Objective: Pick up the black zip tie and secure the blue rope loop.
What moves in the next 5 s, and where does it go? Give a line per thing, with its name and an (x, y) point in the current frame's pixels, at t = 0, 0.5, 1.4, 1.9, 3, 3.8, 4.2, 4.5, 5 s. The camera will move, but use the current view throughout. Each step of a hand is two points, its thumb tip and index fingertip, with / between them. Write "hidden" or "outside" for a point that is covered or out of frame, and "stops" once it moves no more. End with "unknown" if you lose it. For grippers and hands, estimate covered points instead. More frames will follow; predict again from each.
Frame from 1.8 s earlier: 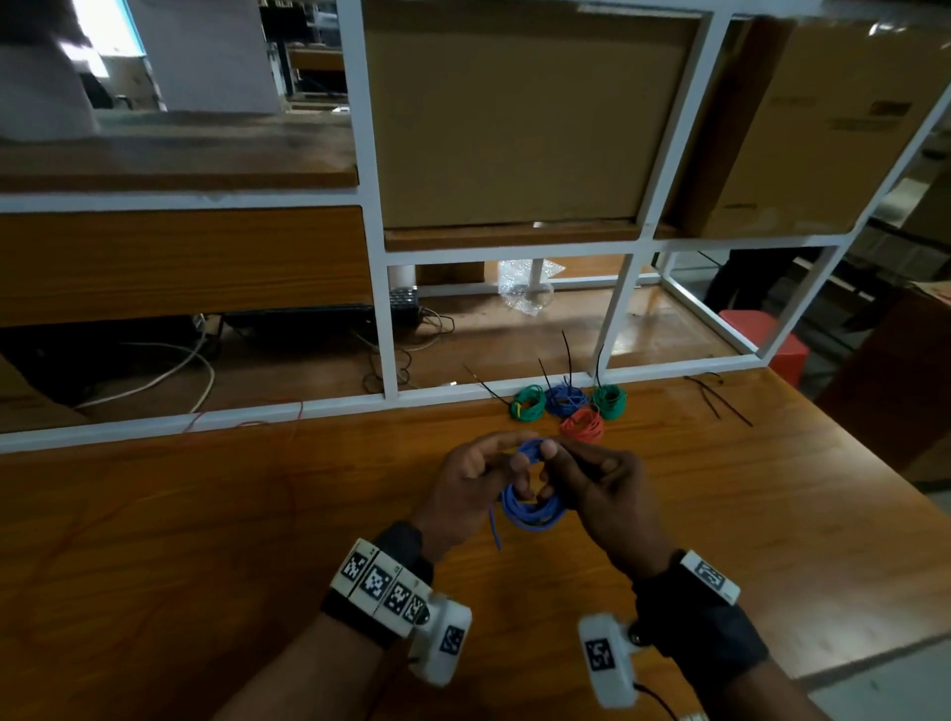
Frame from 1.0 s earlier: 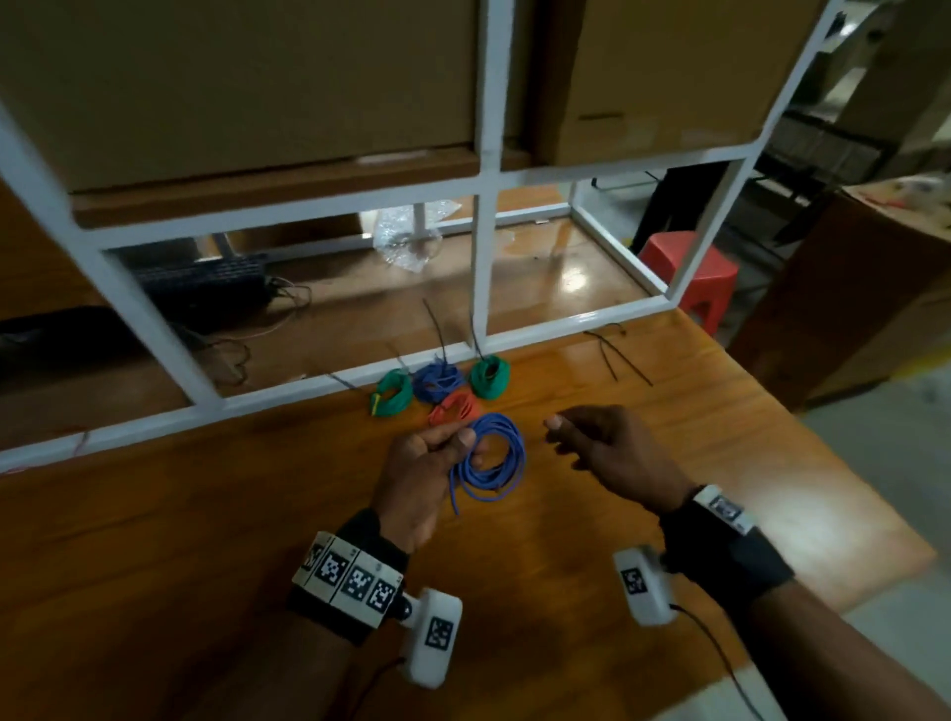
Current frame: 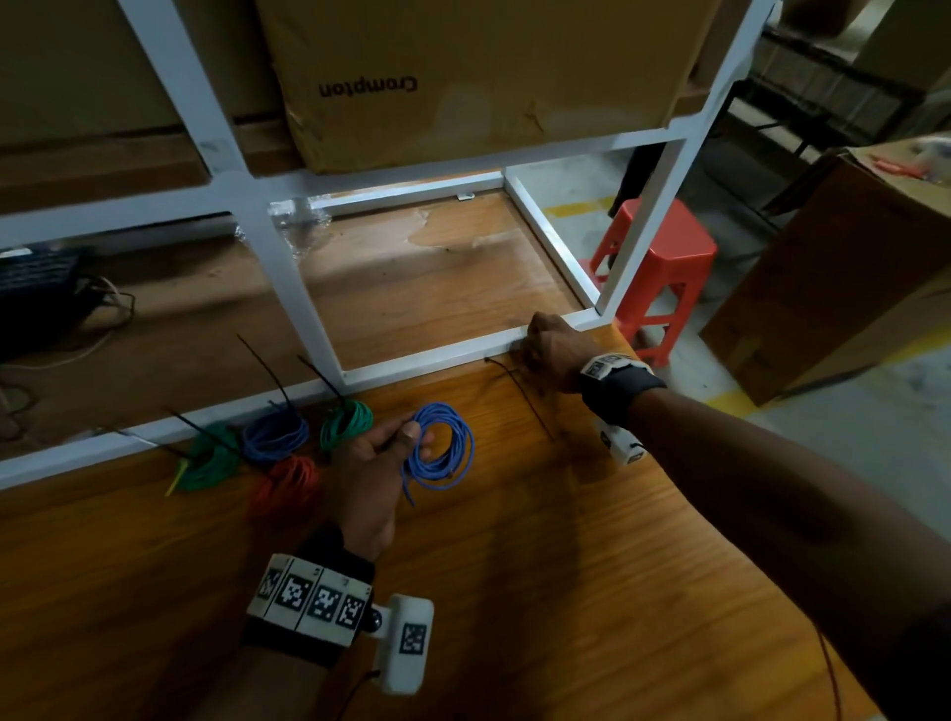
blue rope coil: (438, 446) (368, 464) (150, 628) (150, 688) (176, 664) (175, 702) outside outside outside
black zip tie: (467, 421) (409, 463) (187, 715) (155, 720) (164, 715) outside outside (74, 717) (91, 694)
left hand: (412, 428)/(417, 415) (337, 447)/(336, 426) (113, 613)/(109, 577) (101, 681)/(97, 597) (125, 666)/(160, 603) (133, 693)/(144, 650) outside/(139, 668) outside/(111, 681) outside/(107, 667)
right hand: (523, 366)/(523, 360) (463, 512)/(467, 527) outside (189, 713)/outside outside outside outside outside/(121, 701) (128, 711)/(120, 687)

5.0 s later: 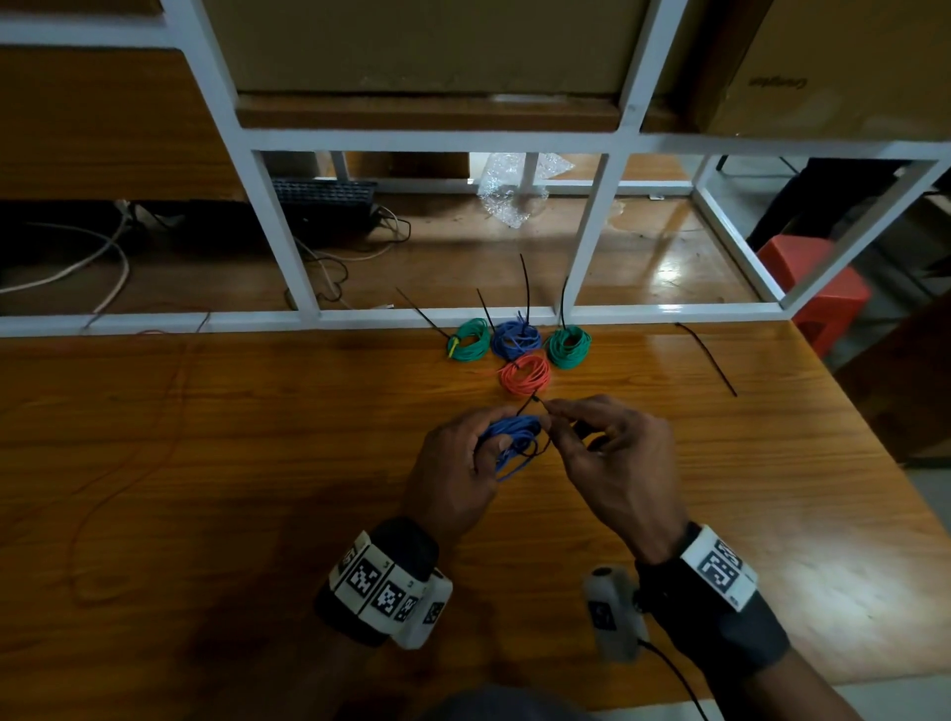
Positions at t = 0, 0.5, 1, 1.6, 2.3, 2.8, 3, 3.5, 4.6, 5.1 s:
blue rope coil: (513, 442) (508, 428) (512, 427) (515, 425) (518, 422) (524, 444) (526, 443) (536, 449) (590, 435) (649, 386)
black zip tie: (533, 404) (533, 393) (537, 404) (541, 395) (532, 450) (551, 448) (552, 445) (575, 379) (555, 370) (592, 339)
left hand: (504, 433)/(512, 407) (499, 420)/(510, 398) (503, 419)/(514, 395) (503, 421)/(515, 398) (514, 424)/(533, 390) (518, 435)/(535, 404) (522, 435)/(535, 404) (524, 434)/(540, 405) (554, 416)/(551, 400) unknown
right hand: (552, 420)/(549, 405) (552, 407)/(550, 390) (546, 419)/(542, 405) (557, 414)/(556, 399) (542, 425)/(538, 415) (574, 375)/(578, 381) (544, 409)/(546, 409) (622, 315)/(624, 328) (608, 383)/(601, 393) (628, 389)/(635, 396)

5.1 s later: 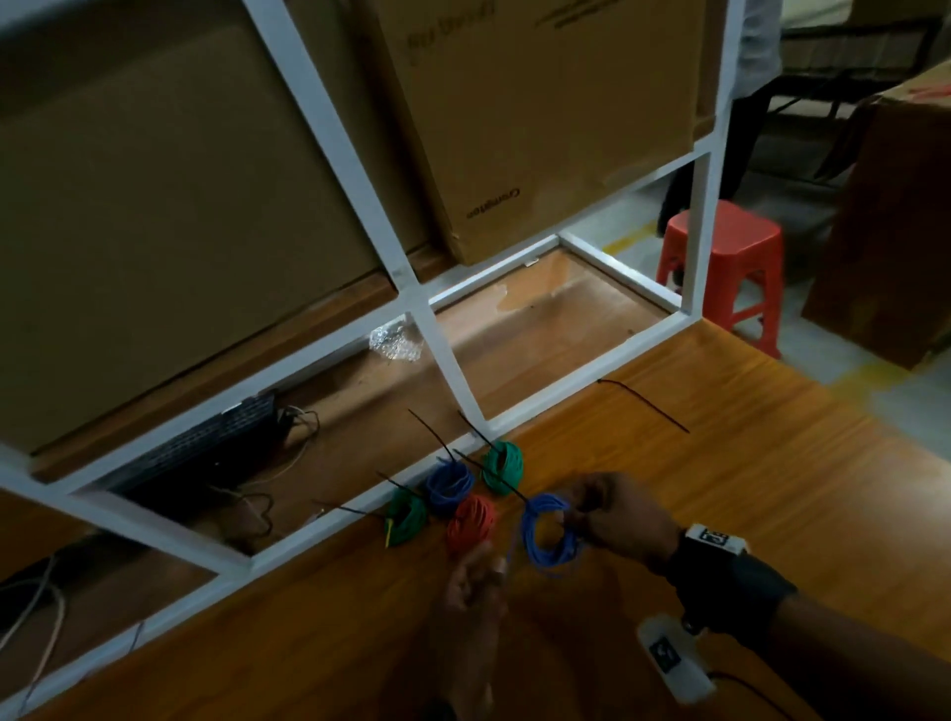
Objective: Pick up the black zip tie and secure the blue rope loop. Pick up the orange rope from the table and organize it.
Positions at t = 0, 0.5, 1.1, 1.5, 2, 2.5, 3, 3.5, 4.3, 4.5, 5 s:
blue rope coil: (551, 531) (542, 511) (519, 532) stops
thin orange rope: (134, 647) (134, 647) (134, 647) (134, 647) outside outside outside outside outside outside outside
right hand: (558, 511)/(567, 517) (554, 489)/(561, 488) outside outside outside outside outside outside (62, 703)/outside outside outside

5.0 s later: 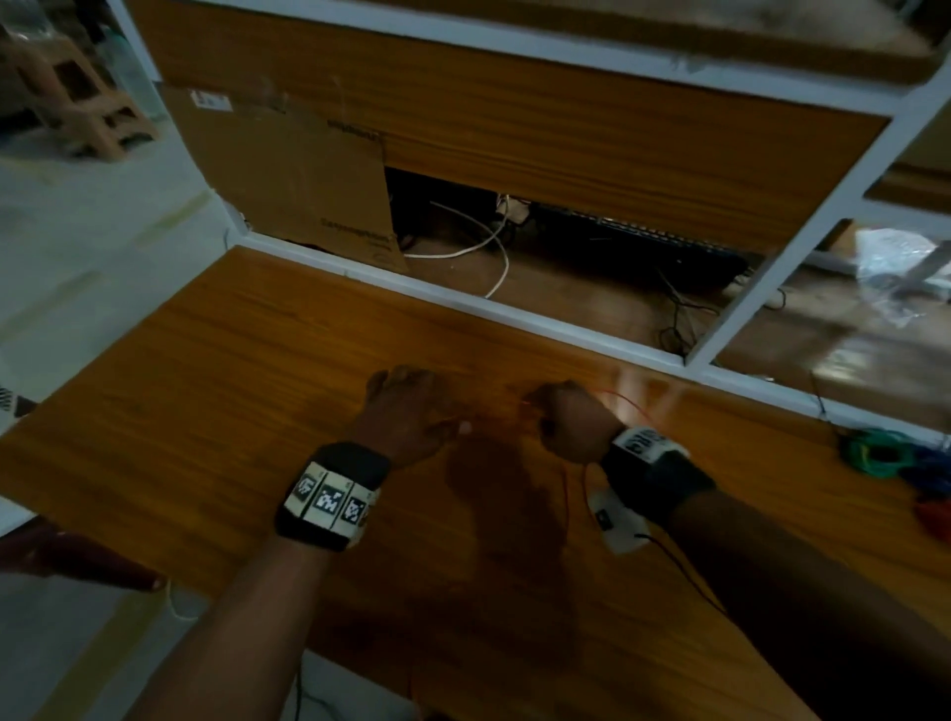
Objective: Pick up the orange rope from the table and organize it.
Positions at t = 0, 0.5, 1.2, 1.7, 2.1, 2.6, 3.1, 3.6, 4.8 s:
thin orange rope: (572, 446) (566, 473) (536, 449) (510, 394) (549, 373) (607, 374) (939, 652) (653, 589) outside
left hand: (473, 431)/(463, 410) (456, 509)/(439, 471) (434, 402)/(431, 416) (506, 383)/(501, 394) (421, 389)/(424, 406) (458, 356)/(471, 356) (625, 511)/(622, 477) (537, 387)/(532, 383) (786, 567)/(822, 567)
right hand: (540, 428)/(522, 409) (505, 426)/(508, 418) (664, 389)/(658, 407) (516, 396)/(501, 382) (664, 375)/(663, 355) (568, 517)/(587, 473) (613, 511)/(601, 512) (675, 608)/(658, 641) (836, 611)/(697, 560)

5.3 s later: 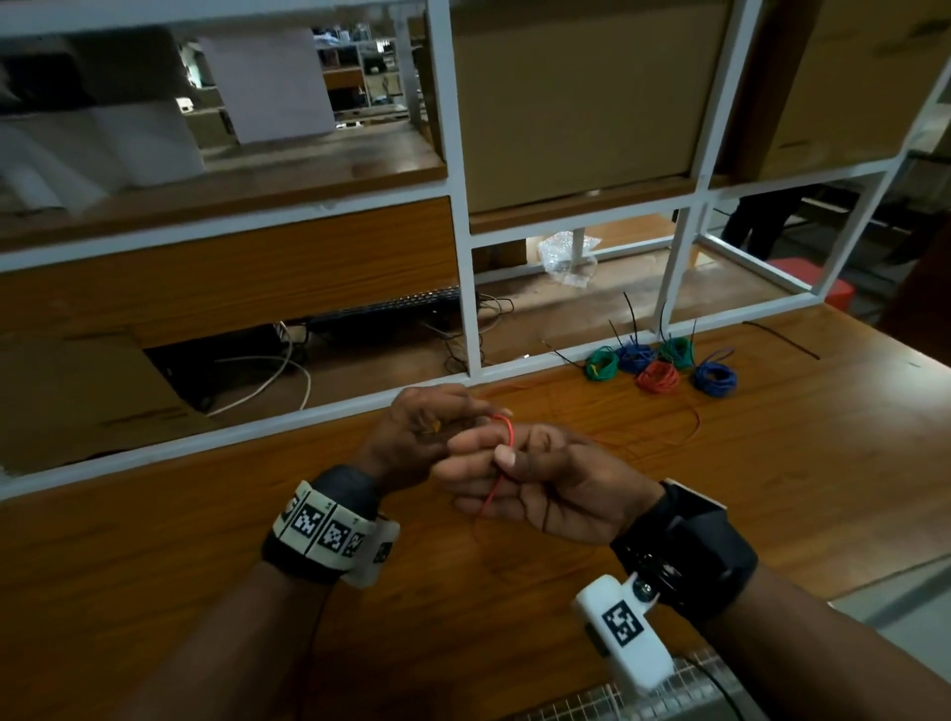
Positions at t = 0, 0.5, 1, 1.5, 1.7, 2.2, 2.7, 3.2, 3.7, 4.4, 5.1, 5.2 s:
thin orange rope: (507, 443) (490, 438) (514, 406) (443, 481) (424, 473) (421, 392) (457, 407) (399, 456) (450, 348) (383, 458) (460, 350) (434, 412)
right hand: (492, 451)/(450, 441) (463, 417)/(420, 384) (520, 346)/(506, 315) (427, 499)/(411, 522) (410, 507)/(388, 525) (406, 362)/(355, 357) (437, 417)/(427, 434) (382, 468)/(345, 492) (459, 316)/(437, 299) (372, 464)/(363, 491) (438, 353)/(419, 358) (426, 423)/(412, 436)

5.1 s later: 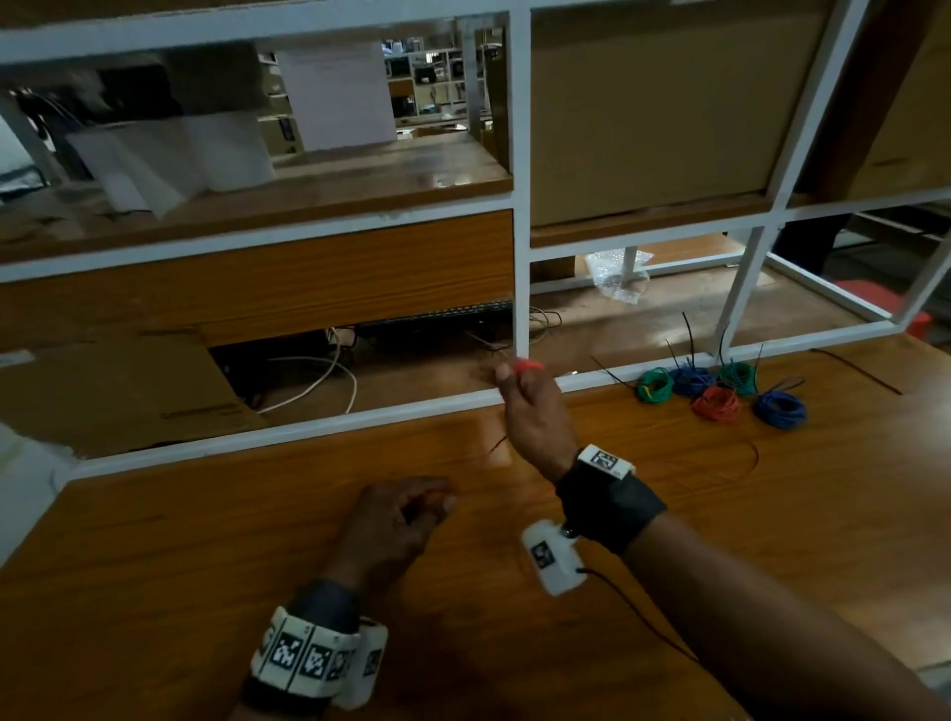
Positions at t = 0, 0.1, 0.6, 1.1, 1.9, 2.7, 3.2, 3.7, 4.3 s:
thin orange rope: (523, 369) (492, 431) (444, 519) (463, 405) (475, 513) (503, 349) (477, 479) (502, 367) (591, 319)
left hand: (454, 500)/(462, 490) (431, 494)/(441, 482) (417, 461)/(423, 445) (449, 486)/(457, 501) (418, 468)/(415, 467) (461, 476)/(478, 481) (432, 398)/(431, 415) (460, 409)/(480, 419) (465, 449)/(490, 464)
right hand: (500, 371)/(479, 374) (482, 441)/(467, 453) (437, 533)/(427, 576) (480, 364)/(441, 362) (452, 507)/(447, 551) (509, 324)/(483, 314) (459, 468)/(463, 512) (515, 328)/(479, 328) (605, 293)/(593, 284)

